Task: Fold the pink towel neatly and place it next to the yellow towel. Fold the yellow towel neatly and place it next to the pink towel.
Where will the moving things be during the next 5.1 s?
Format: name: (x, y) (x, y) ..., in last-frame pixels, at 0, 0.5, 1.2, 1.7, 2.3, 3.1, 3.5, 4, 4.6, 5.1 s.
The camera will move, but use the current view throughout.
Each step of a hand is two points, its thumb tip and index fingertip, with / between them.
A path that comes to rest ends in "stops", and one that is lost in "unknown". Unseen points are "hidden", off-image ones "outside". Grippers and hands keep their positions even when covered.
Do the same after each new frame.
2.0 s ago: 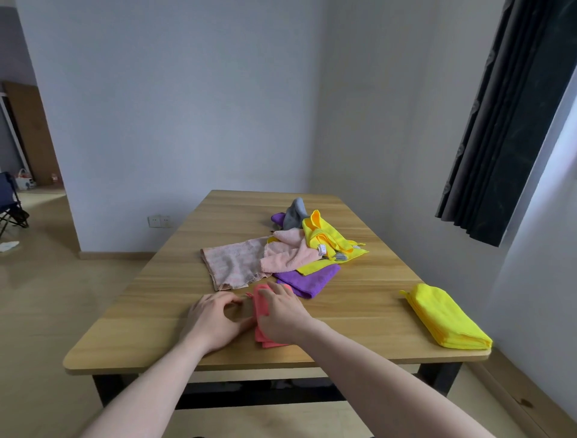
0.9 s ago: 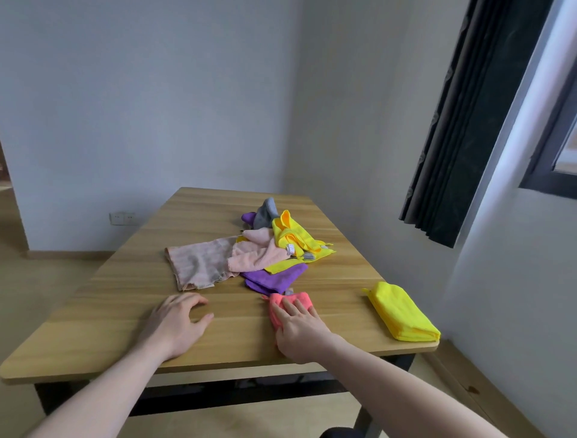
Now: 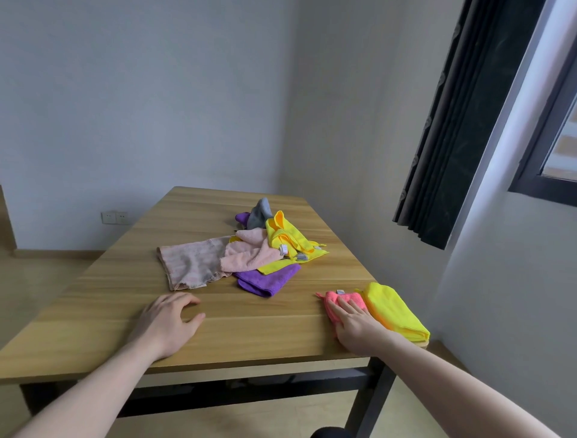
yellow towel: (288, 236) (288, 236) (288, 236) (293, 232) (295, 227) (280, 252) (278, 235) (279, 226) (255, 232) (274, 229)
left hand: (203, 310)/(200, 299) (206, 311)/(203, 300) (235, 281)/(241, 272) (283, 250)/(286, 242) (284, 201)/(286, 194) (256, 247)/(249, 253) (288, 204)/(277, 214) (289, 136)/(277, 154) (286, 135)/(275, 144) (237, 129)/(209, 145)
right hand: (340, 320)/(330, 295) (322, 312)/(319, 284) (276, 308)/(280, 293) (277, 306)/(284, 292) (281, 304)/(285, 293) (282, 302)/(299, 281) (277, 267)/(296, 253) (305, 208)/(301, 219) (266, 204)/(272, 214) (340, 176)/(325, 174)

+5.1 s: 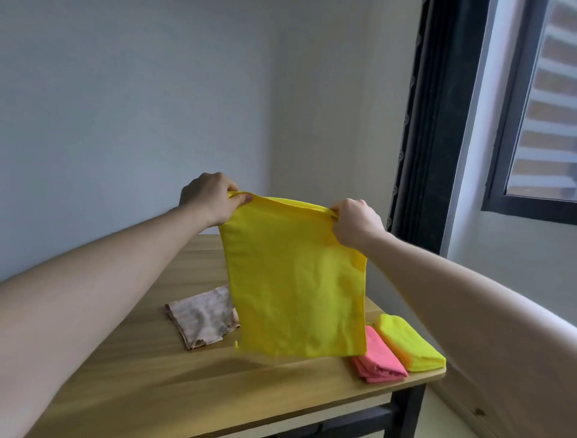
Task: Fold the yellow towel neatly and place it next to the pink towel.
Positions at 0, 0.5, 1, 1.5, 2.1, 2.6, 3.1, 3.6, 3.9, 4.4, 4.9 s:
yellow towel: (296, 278) (274, 260) (281, 261) (293, 378) (290, 366) (283, 364) (283, 366) (287, 368) stops
left hand: (252, 191)/(228, 207) (236, 176)/(219, 191) (255, 194)/(235, 215) (255, 351)/(222, 354) (235, 335)/(235, 340) (229, 336)/(218, 346) (229, 340)/(224, 342) (237, 348)/(235, 339) (238, 352)/(239, 350) (239, 348)/(239, 343) (247, 338)/(247, 346)
right hand: (347, 223)/(332, 221) (346, 199)/(333, 191) (352, 215)/(354, 231) (346, 327)/(355, 341) (338, 319)/(338, 321) (332, 326)/(332, 326) (328, 336)/(331, 330) (337, 334)/(335, 332) (325, 332)/(330, 329) (326, 331)/(329, 323) (333, 339)/(329, 335)

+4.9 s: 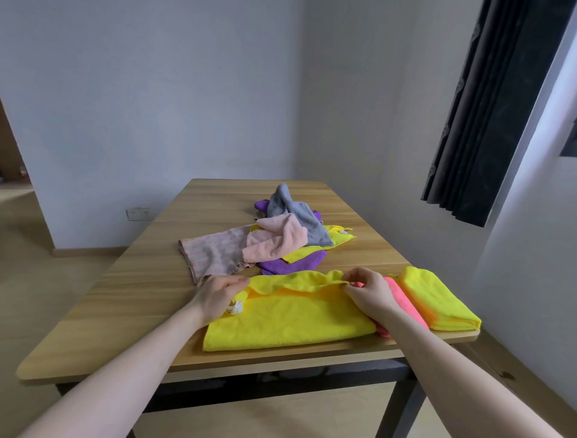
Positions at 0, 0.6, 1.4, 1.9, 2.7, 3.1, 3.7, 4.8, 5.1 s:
left hand: (249, 278)/(252, 286) (231, 283)/(237, 277) (233, 277)/(224, 288) (244, 290)/(242, 295) (227, 292)/(237, 291) (230, 312)/(239, 308) (224, 274)/(226, 278) (234, 283)/(230, 279) (226, 281)/(226, 274)
right hand: (346, 288)/(342, 283) (349, 281)/(342, 276) (349, 288)/(337, 269) (350, 279)/(342, 267) (347, 275)/(347, 275) (348, 271)/(348, 274) (348, 271)/(348, 276) (348, 281)/(343, 273) (353, 285)/(346, 266)

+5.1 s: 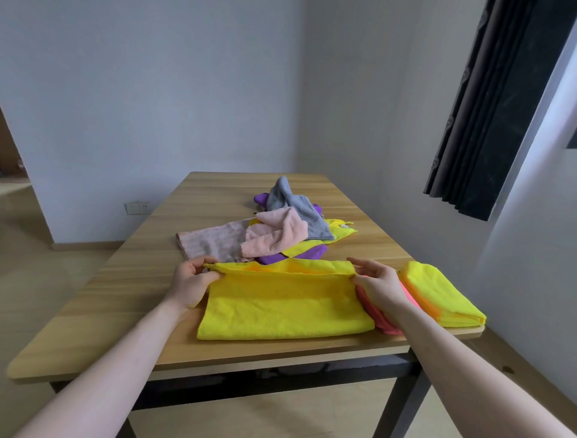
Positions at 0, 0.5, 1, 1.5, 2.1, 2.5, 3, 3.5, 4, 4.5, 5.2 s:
yellow towel: (285, 301) (287, 313) (291, 313) (294, 310) (289, 317) (278, 313) (273, 306) (297, 300) (304, 295) (280, 303) (269, 307)
left hand: (224, 276)/(224, 269) (207, 279)/(215, 289) (247, 321)/(246, 300) (234, 300)/(238, 297) (241, 307)/(237, 315) (344, 332)/(337, 311) (333, 292)/(327, 286) (248, 293)/(245, 289) (244, 300)/(240, 301) (245, 295)/(241, 304) (245, 284)/(233, 308)
right hand: (355, 280)/(347, 261) (360, 282)/(364, 286) (354, 280)/(353, 289) (358, 279)/(362, 286) (351, 278)/(348, 293) (356, 273)/(348, 279) (349, 258)/(342, 268) (351, 269)/(351, 260) (351, 251)/(356, 243) (283, 263)/(281, 252) (282, 295)/(287, 271)

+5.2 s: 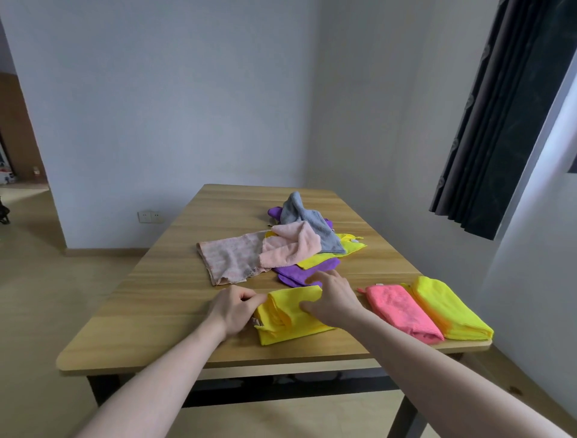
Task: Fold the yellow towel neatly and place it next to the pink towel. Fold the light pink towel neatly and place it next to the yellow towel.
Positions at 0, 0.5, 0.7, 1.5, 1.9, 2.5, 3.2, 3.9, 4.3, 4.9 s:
yellow towel: (291, 314) (280, 320) (281, 323) (297, 316) (327, 312) (348, 313) (356, 319) stops
light pink towel: (290, 244) (290, 244) (290, 244) (290, 244) (290, 244) (290, 244) (290, 244) (290, 244) (295, 244) (280, 210)
left hand: (268, 293)/(256, 314) (270, 302)/(262, 313) (267, 302)/(245, 319) (275, 304)/(262, 318) (271, 303)/(263, 317) (271, 304)/(265, 318) (269, 305)/(263, 318) (270, 285)/(267, 281) (278, 275)/(271, 273) (275, 176)/(282, 166)
right hand: (302, 304)/(306, 282) (279, 314)/(285, 295) (287, 318)/(286, 296) (267, 331)/(280, 308) (334, 337)/(308, 309) (315, 324)/(324, 292) (335, 289)/(341, 263) (342, 301)/(349, 280) (346, 301)/(353, 280) (346, 299)/(352, 280)

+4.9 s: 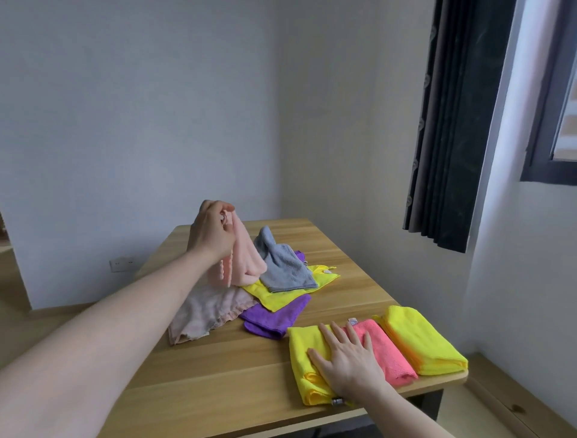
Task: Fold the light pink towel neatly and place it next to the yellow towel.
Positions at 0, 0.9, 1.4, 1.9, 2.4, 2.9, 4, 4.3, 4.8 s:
light pink towel: (238, 253) (213, 338) (221, 317) (210, 304) (213, 241) (198, 327) (205, 381) (206, 385) (206, 385)
left hand: (224, 220)/(232, 210) (245, 195)/(242, 192) (209, 204)/(193, 207) (153, 205)/(129, 209) (103, 148)/(118, 153) (110, 278)/(97, 289) (120, 347)/(121, 357) (126, 357)/(122, 371) (138, 357)/(129, 350)
right hand: (309, 345)/(320, 319) (193, 273)/(235, 277) (283, 222)/(303, 231) (292, 176)/(295, 186) (304, 144)/(296, 147) (309, 268)/(306, 275) (285, 307)/(282, 306) (276, 316)/(280, 312) (278, 325)/(280, 317)

